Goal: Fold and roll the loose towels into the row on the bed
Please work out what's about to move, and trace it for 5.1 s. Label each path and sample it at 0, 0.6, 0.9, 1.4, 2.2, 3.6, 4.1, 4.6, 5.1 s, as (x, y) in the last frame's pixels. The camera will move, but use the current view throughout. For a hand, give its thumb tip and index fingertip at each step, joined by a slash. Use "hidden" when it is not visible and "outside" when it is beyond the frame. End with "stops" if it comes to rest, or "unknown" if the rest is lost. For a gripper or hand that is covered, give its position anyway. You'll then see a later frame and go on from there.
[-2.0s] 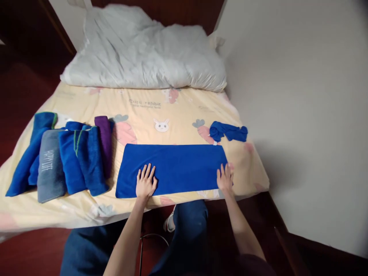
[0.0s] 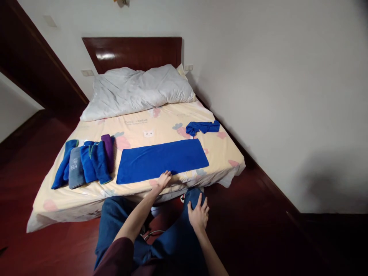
flat blue towel: (163, 160) (163, 160) (163, 160) (163, 160) (164, 160) (130, 160) (125, 219) (138, 165) (145, 152)
left hand: (169, 178)/(172, 179) (159, 179)/(160, 179) (155, 180)/(156, 181) (161, 145)/(164, 144) (163, 142)/(163, 142) (77, 137)/(86, 130) (69, 215)/(81, 206) (101, 148)/(104, 145) (119, 169)/(123, 167)
right hand: (192, 202)/(202, 194) (184, 201)/(186, 192) (169, 185)/(168, 183) (165, 176)/(165, 178) (168, 174)/(167, 176) (173, 145)/(180, 136) (174, 201)/(179, 189) (163, 139)/(169, 136) (167, 162)/(169, 163)

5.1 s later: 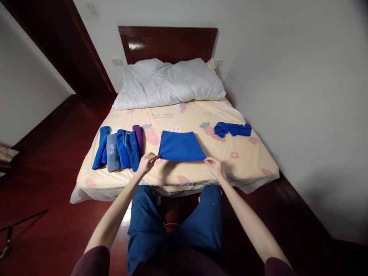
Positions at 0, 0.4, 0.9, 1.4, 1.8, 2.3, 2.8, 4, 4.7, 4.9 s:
flat blue towel: (181, 146) (179, 155) (180, 159) (178, 163) (179, 165) (178, 164) (179, 164) (178, 157) stops
left hand: (158, 159)/(160, 158) (161, 170)/(159, 166) (158, 177)/(156, 173) (162, 157)/(159, 157) (162, 142)/(162, 143) (162, 140)/(161, 141) (163, 141)/(162, 141) (173, 144)/(171, 138) (171, 153)/(170, 147) (169, 153)/(167, 147)
right hand: (205, 160)/(206, 161) (198, 168)/(202, 169) (201, 176)/(205, 176) (194, 158)/(196, 158) (189, 142)/(190, 144) (191, 140)/(191, 142) (189, 140)/(190, 140) (184, 142)/(186, 136) (184, 151)/(184, 145) (186, 150)/(188, 144)

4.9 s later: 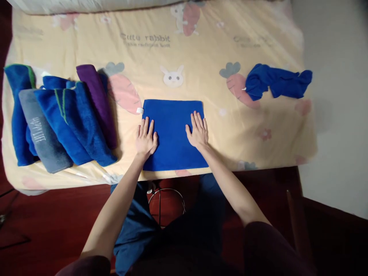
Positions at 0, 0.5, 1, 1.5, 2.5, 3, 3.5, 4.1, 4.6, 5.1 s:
left hand: (156, 134)/(153, 120) (173, 157)/(170, 141) (161, 167)/(159, 153) (157, 171)/(155, 157) (142, 210)/(145, 198) (144, 179)/(142, 172) (141, 177)/(141, 175) (141, 181)/(151, 170) (146, 176)/(152, 169) (142, 177)/(152, 170)
right hand: (188, 126)/(192, 114) (169, 151)/(174, 135) (191, 160)/(198, 145) (194, 161)/(199, 147) (211, 182)/(211, 172) (210, 174)/(208, 168) (212, 174)/(208, 171) (205, 176)/(199, 166) (203, 174)/(195, 164) (205, 171)/(195, 165)

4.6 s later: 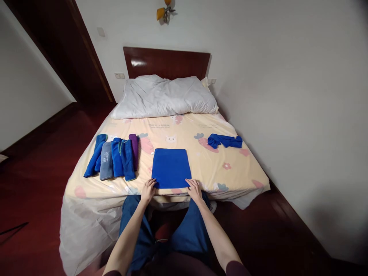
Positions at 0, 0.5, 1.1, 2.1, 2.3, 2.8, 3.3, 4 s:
left hand: (153, 188)/(158, 183) (151, 187)/(158, 182) (151, 185)/(152, 184) (151, 182)/(150, 183) (151, 182)/(149, 184) (151, 182)/(149, 181) (163, 195)/(165, 184) (153, 188)/(158, 182)
right hand: (190, 187)/(184, 179) (191, 185)/(184, 180) (189, 184)/(188, 183) (189, 181)/(192, 187) (189, 181)/(193, 188) (190, 181)/(191, 184) (182, 195)/(179, 185) (189, 189)/(182, 182)

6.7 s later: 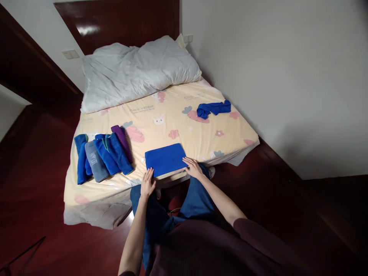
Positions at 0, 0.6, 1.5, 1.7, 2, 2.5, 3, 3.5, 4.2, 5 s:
flat blue towel: (166, 159) (166, 160) (167, 162) (167, 163) (167, 163) (166, 163) (166, 163) (166, 165) stops
left hand: (154, 179)/(155, 169) (149, 180)/(153, 170) (148, 175)/(146, 172) (148, 175)/(145, 172) (148, 175)/(145, 172) (151, 177)/(148, 169) (152, 178)/(151, 167) (146, 181)/(149, 174) (146, 176)/(144, 172) (153, 177)/(149, 168)
right hand: (187, 167)/(181, 160) (190, 166)/(183, 160) (189, 161)/(188, 157) (189, 160)/(189, 158) (188, 160)/(189, 159) (187, 164)/(184, 158) (187, 165)/(182, 157) (189, 165)/(184, 160) (186, 161)/(187, 157) (181, 168)/(178, 160)

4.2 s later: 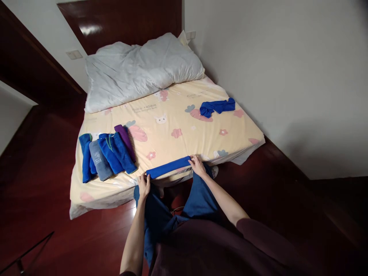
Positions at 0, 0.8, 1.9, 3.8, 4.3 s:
flat blue towel: (168, 167) (168, 167) (171, 168) (130, 152) (134, 148)
left hand: (149, 175)/(147, 171) (156, 176)/(152, 167) unknown
right hand: (189, 160)/(190, 157) (184, 167)/(181, 159) (182, 170)/(177, 165) unknown

